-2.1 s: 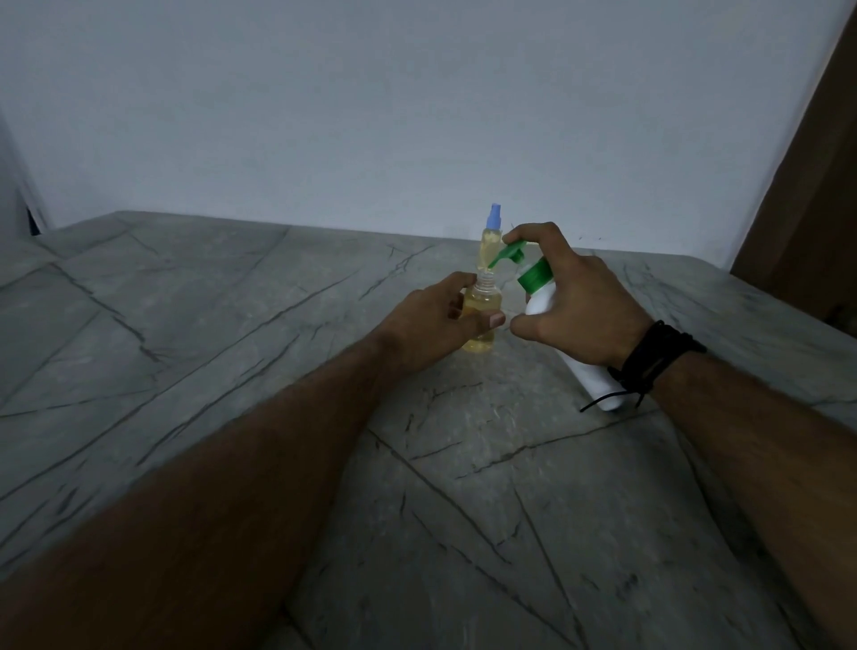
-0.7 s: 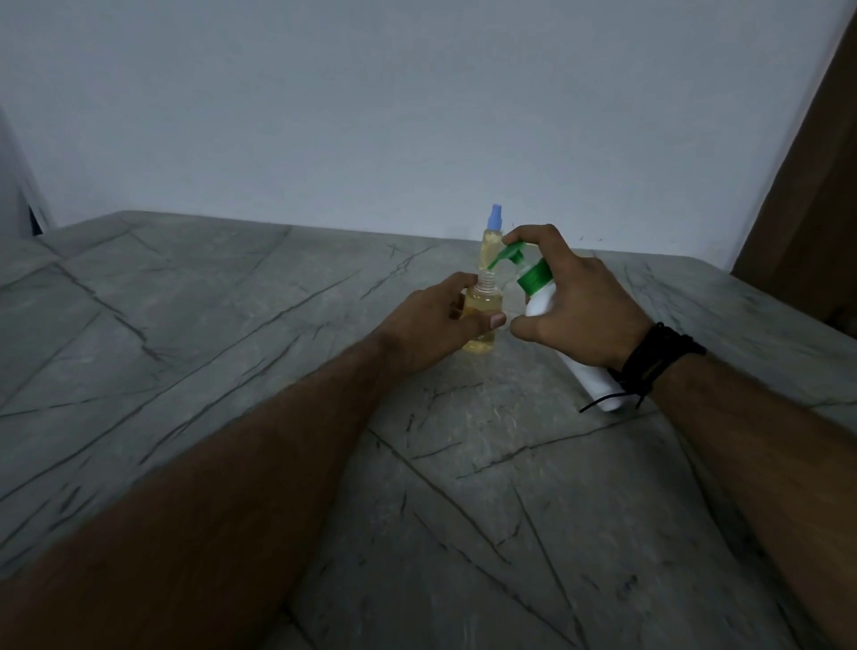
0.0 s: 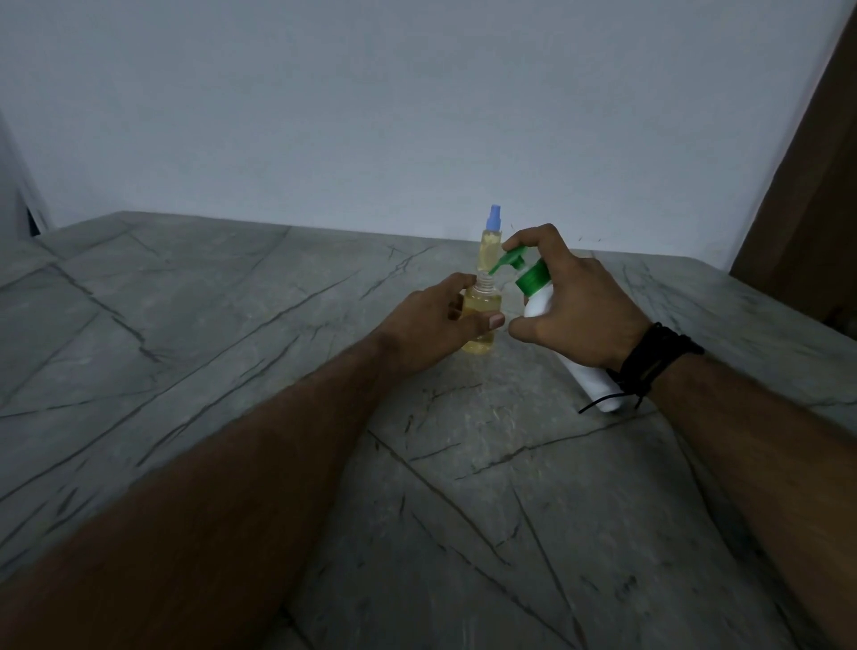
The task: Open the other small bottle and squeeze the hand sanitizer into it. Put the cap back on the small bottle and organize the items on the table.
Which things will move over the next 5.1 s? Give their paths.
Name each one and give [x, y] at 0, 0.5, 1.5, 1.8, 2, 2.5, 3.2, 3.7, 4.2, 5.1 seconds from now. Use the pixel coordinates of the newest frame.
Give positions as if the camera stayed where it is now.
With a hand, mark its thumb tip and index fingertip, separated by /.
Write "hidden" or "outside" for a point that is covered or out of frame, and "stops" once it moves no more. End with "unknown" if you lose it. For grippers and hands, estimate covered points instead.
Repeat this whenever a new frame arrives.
white Dettol bottle with green pump: [566, 338] [566, 337] [567, 337] [567, 337] [567, 336] [566, 336] [567, 337] [578, 295] [584, 279] [612, 271]
left hand: [501, 313]/[482, 283] [502, 313]/[483, 283] [501, 312]/[483, 282] [501, 312]/[483, 282] [502, 311]/[483, 281] [502, 310]/[480, 282] [501, 311]/[482, 280] [503, 319]/[484, 280] [476, 336]/[469, 278] [451, 317]/[440, 303]
right hand: [506, 323]/[505, 248] [508, 322]/[502, 244] [509, 323]/[507, 248] [508, 323]/[507, 248] [509, 323]/[505, 244] [507, 322]/[507, 248] [509, 319]/[509, 241] [541, 266]/[572, 230] [544, 247]/[602, 212] [488, 315]/[521, 236]

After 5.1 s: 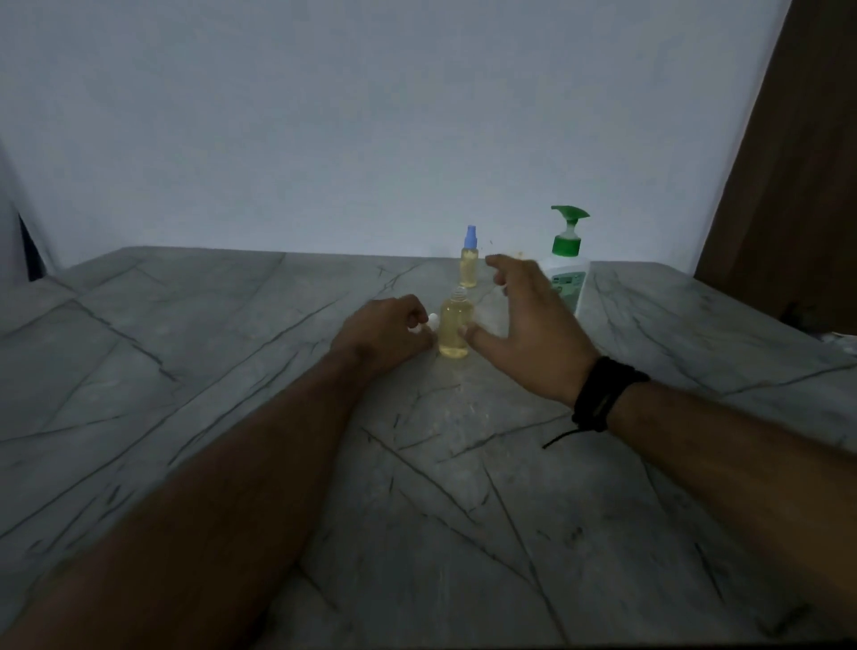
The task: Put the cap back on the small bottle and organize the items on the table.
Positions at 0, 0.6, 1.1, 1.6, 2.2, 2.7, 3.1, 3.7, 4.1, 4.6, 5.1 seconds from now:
white spray cap with dip tube: [433, 320] [432, 326] [402, 239] [417, 213] [458, 261] [457, 273] stops
left hand: [434, 330]/[424, 317] [434, 328]/[417, 324] [408, 242]/[401, 228] [424, 218]/[415, 211] [462, 269]/[452, 248] [464, 282]/[454, 266] [466, 282]/[454, 271] [465, 281]/[458, 261] [473, 286]/[456, 268] [463, 273]/[451, 267] [470, 283]/[443, 254]
right hand: [463, 327]/[488, 258] [438, 328]/[461, 294] [439, 328]/[463, 292] [438, 327]/[462, 291] [440, 328]/[465, 293] [442, 328]/[461, 295] [439, 329]/[460, 296] [441, 329]/[456, 302] stops

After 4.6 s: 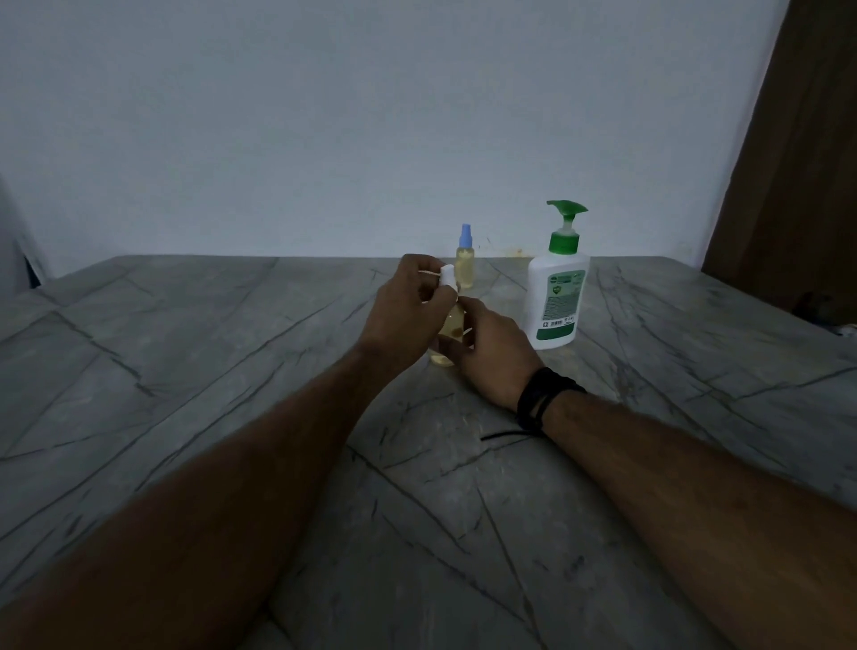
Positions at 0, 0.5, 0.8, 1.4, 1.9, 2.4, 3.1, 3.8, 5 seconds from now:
white Dettol bottle with green pump: [557, 287] [557, 287] [557, 287] [557, 287] [557, 287] [555, 287] [570, 288] [570, 291] [542, 263]
small clear bottle of yellow liquid: [449, 330] [449, 331] [451, 331] [449, 332] [444, 329] [445, 325] [446, 324] [445, 320] [417, 293]
white spray cap with dip tube: [449, 277] [448, 280] [448, 280] [447, 281] [447, 282] [447, 280] [447, 281] [446, 280] [417, 256]
left hand: [453, 275]/[441, 268] [461, 285]/[432, 254] [460, 283]/[437, 256] [460, 290]/[439, 272] [469, 308]/[443, 296] [469, 318]/[442, 294] [469, 318]/[442, 294] [465, 333]/[437, 305] [429, 310]/[404, 292]
right hand: [429, 333]/[446, 303] [431, 334]/[446, 302] [434, 334]/[446, 304] [434, 334]/[446, 306] [485, 333]/[507, 287] [504, 305]/[585, 260] [578, 330]/[560, 289] [539, 308]/[601, 275] [505, 296]/[556, 276]

